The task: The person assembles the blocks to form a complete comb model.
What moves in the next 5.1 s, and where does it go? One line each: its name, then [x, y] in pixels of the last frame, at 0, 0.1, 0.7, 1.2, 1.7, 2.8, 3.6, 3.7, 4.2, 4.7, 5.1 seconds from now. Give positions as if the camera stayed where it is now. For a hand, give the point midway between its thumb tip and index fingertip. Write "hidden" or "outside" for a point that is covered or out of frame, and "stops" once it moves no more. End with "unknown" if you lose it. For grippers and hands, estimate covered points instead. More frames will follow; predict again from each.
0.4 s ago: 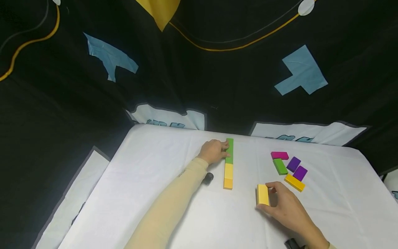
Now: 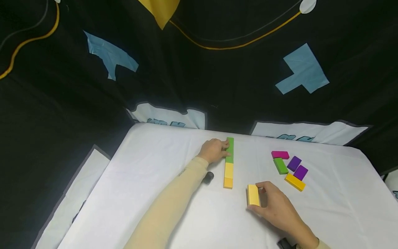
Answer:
light yellow block: [253, 196] [249, 197] [238, 198] [231, 202] [230, 201] [228, 198] [227, 198] [227, 197] [227, 197] [228, 195] [228, 193]
right hand: [246, 195] [242, 196] [232, 198] [224, 201] [223, 200] [223, 200] [223, 199] [223, 199] [224, 198] [224, 197] [224, 195]

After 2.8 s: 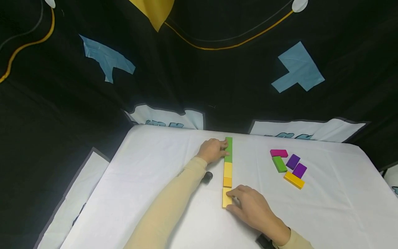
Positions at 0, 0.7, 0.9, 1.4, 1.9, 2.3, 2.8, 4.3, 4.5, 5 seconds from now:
right hand: [222, 200] [222, 199] [222, 198] [222, 198] [222, 196] [223, 194] [256, 178] [284, 182] stops

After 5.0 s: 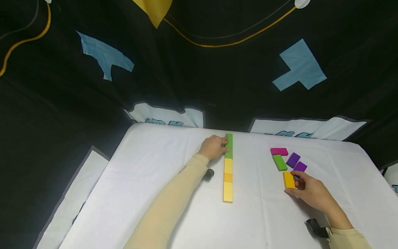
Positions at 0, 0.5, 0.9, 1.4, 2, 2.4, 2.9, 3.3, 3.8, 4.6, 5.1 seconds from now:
orange-yellow block: [289, 181] [288, 180] [289, 180] [285, 180] [273, 183] [265, 186] [254, 192] [246, 198] [237, 204] [228, 213] [228, 216]
right hand: [283, 181] [282, 180] [283, 180] [278, 181] [265, 184] [257, 186] [247, 192] [238, 198] [229, 205] [220, 213] [220, 216]

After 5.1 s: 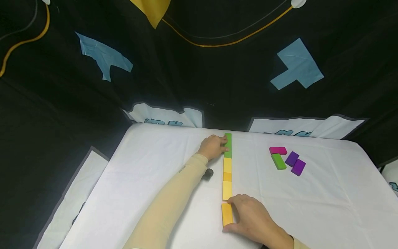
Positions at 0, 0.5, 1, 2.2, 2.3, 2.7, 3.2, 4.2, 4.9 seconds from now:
right hand: [219, 215] [221, 216] [223, 220] [222, 214] [222, 214] [233, 198] [251, 177] [269, 159] [272, 158]

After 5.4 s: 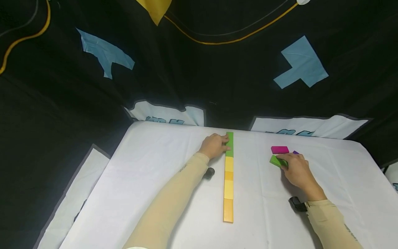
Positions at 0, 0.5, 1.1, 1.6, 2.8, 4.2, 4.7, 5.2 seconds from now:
green block: [278, 162] [279, 163] [277, 163] [277, 161] [265, 149] [245, 137] [243, 136] [242, 136]
right hand: [274, 161] [274, 162] [273, 165] [272, 163] [261, 149] [241, 138] [239, 137] [236, 140]

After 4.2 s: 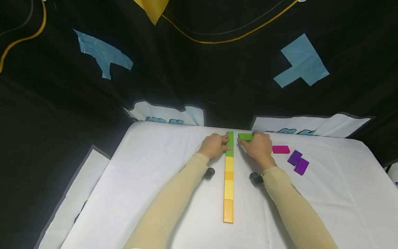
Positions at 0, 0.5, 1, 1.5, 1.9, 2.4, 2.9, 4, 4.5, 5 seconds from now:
right hand: [241, 137] [239, 137] [236, 140] [241, 134] [241, 134] [241, 135] [240, 135] [264, 130] [277, 136] [280, 145]

